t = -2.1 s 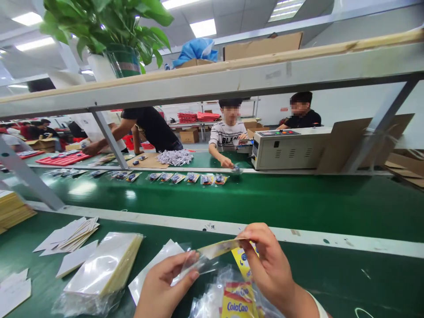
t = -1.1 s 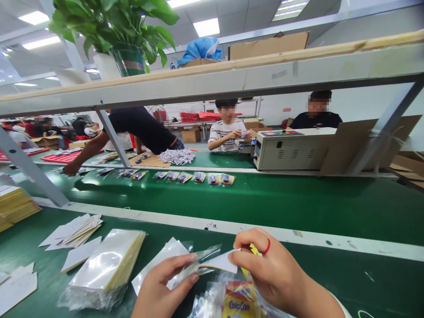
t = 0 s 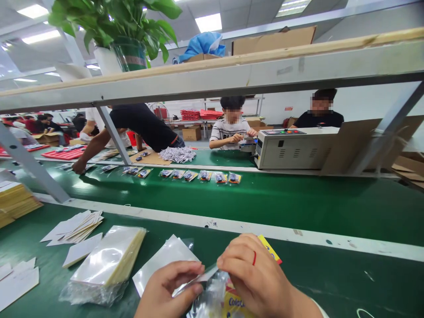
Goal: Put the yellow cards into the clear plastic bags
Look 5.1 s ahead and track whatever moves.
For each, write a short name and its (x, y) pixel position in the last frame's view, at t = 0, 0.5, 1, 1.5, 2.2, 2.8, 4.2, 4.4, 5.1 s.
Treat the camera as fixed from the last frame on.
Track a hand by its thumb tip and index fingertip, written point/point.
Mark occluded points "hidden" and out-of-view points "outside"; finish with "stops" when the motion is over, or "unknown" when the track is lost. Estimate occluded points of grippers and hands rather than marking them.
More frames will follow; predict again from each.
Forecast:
yellow ColaCao card: (209, 275) (206, 270) (206, 268) (207, 277) (231, 298) (231, 298) hidden hidden hidden
clear plastic bag: (197, 280) (205, 277) (204, 275) (207, 273) (231, 288) (231, 288) hidden hidden hidden
yellow ColaCao card: (268, 248) (268, 248) (268, 248) (268, 248) (263, 251) (270, 231) (214, 287) (224, 293) (234, 295)
clear plastic bag: hidden hidden hidden hidden (171, 266) (165, 248) (208, 276) (219, 283) (233, 284)
left hand: (204, 286)/(201, 269) (205, 276)/(211, 282) (202, 273)/(202, 267) (189, 269)/(192, 248) (168, 249)/(164, 247) (163, 240)/(172, 235) (195, 280)/(204, 256) (173, 252)/(172, 240) (160, 245)/(162, 246)
right hand: (234, 266)/(216, 268) (224, 269)/(212, 263) (225, 276)/(208, 268) (230, 263)/(222, 244) (265, 261)/(268, 250) (275, 235)/(277, 233) (226, 271)/(219, 271) (229, 297)/(224, 287) (254, 273)/(254, 248)

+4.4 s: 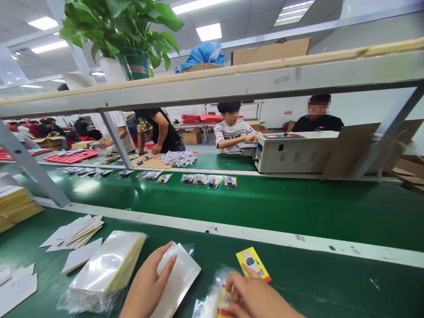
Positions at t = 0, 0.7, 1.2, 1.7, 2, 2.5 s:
yellow ColaCao card: (225, 302) (235, 304) stops
clear plastic bag: (220, 292) (235, 292) stops
yellow ColaCao card: (253, 264) (252, 262) (252, 264) (253, 263) (261, 265) (247, 241)
clear plastic bag: (176, 276) (171, 271) (172, 273) (174, 276) (174, 277) (185, 272)
left hand: (174, 258)/(173, 246) (161, 251)/(163, 252) (159, 257)/(160, 256) (170, 262)/(171, 260) (164, 261)/(170, 265) (185, 261)/(190, 257)
right hand: (231, 306)/(225, 295) (256, 281)/(256, 254) (260, 283)/(260, 262) (261, 281)/(260, 261) (271, 270)/(260, 252) (258, 244)/(260, 241)

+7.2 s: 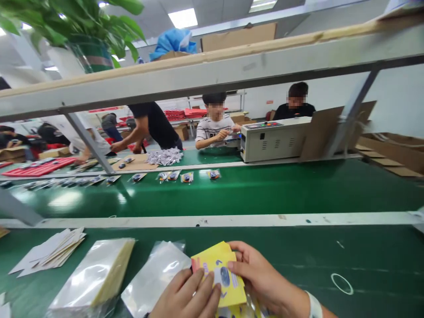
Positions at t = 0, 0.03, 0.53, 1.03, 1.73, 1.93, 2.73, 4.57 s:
stack of yellow cards: (219, 274) (228, 271) (266, 238) (239, 240) (233, 240) stops
yellow ColaCao card: hidden hidden hidden hidden (243, 232) (245, 233) (228, 230) hidden
clear plastic bag: hidden hidden (172, 266) (172, 266) (160, 273) (160, 271) (166, 270) hidden
left hand: (213, 292)/(221, 283) (213, 292)/(221, 283) (164, 280)/(167, 263) (165, 276)/(170, 263) (153, 253)/(150, 252) (149, 253)/(153, 248) (160, 260)/(161, 258) (153, 267)/(149, 256)
right hand: (227, 263)/(222, 251) (232, 261)/(228, 249) (251, 226)/(249, 224) (240, 243)/(224, 240) (252, 234)/(255, 234) (254, 230)/(256, 232) (242, 226)/(241, 224) unknown

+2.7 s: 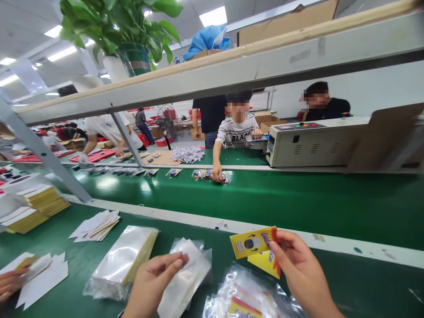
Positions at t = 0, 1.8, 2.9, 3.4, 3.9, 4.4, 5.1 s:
yellow ColaCao card: hidden hidden (275, 240) (236, 250) (223, 263) (213, 277) hidden
clear plastic bag: hidden (182, 275) (170, 263) (200, 275) (203, 273) (206, 279) hidden
left hand: (183, 259)/(183, 256) (174, 261)/(170, 248) (168, 243)/(169, 241) (200, 266)/(193, 241) (203, 276)/(193, 243) (204, 279)/(195, 246) (171, 252)/(165, 245)

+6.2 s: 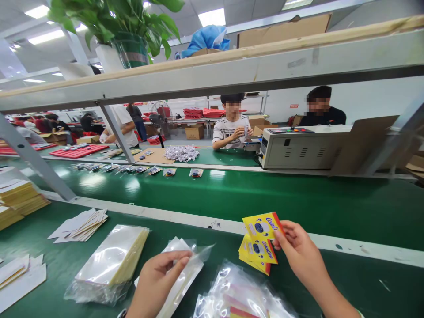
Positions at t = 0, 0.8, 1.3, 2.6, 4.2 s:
yellow ColaCao card: (263, 226) (212, 284) hidden hidden hidden
clear plastic bag: (189, 269) (207, 284) hidden hidden hidden
yellow ColaCao card: hidden hidden (261, 247) (222, 253) hidden
clear plastic bag: hidden hidden (173, 272) (193, 266) hidden
left hand: (189, 258)/(191, 258) (203, 284)/(207, 272) (168, 254)/(166, 250) (192, 273)/(193, 264) (167, 250)/(165, 244)
right hand: (274, 230)/(275, 227) (215, 306)/(210, 282) (262, 250)/(268, 247) (251, 249)/(243, 248) unknown

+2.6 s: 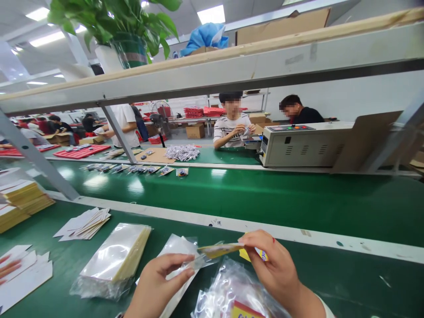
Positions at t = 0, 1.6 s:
left hand: (192, 270)/(194, 260) (169, 248)/(167, 242)

